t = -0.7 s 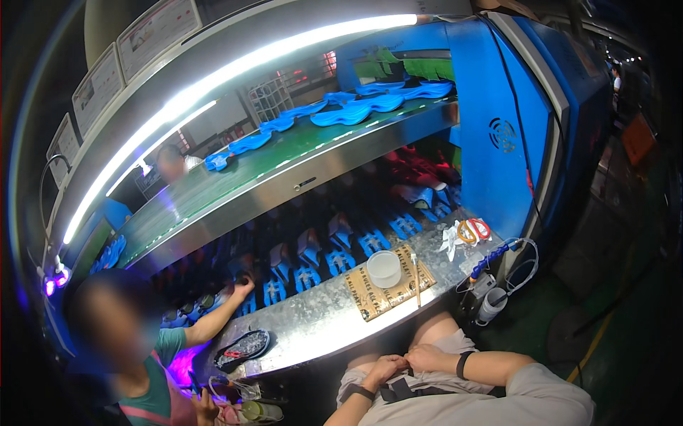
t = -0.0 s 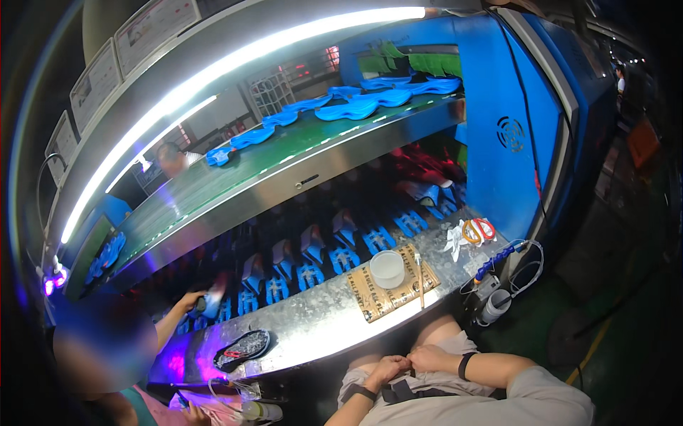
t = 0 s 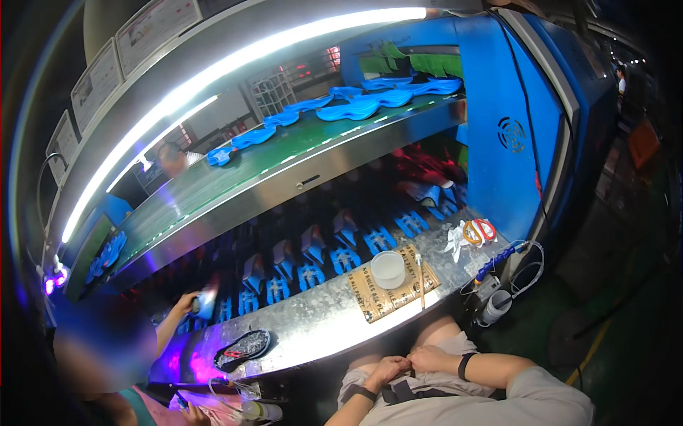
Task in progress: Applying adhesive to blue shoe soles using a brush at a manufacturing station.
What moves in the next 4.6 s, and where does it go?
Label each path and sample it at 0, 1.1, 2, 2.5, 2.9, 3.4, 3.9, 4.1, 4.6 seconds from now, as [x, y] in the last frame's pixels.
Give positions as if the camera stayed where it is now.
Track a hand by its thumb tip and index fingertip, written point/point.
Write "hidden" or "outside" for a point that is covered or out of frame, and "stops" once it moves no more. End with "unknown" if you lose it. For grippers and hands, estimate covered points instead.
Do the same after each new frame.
right hand: [415, 364]/[414, 363] [410, 366]/[411, 363] [411, 366]/[412, 362] [405, 368]/[406, 364] [406, 370]/[409, 364] [404, 370]/[406, 364] [403, 364]/[403, 362] stops

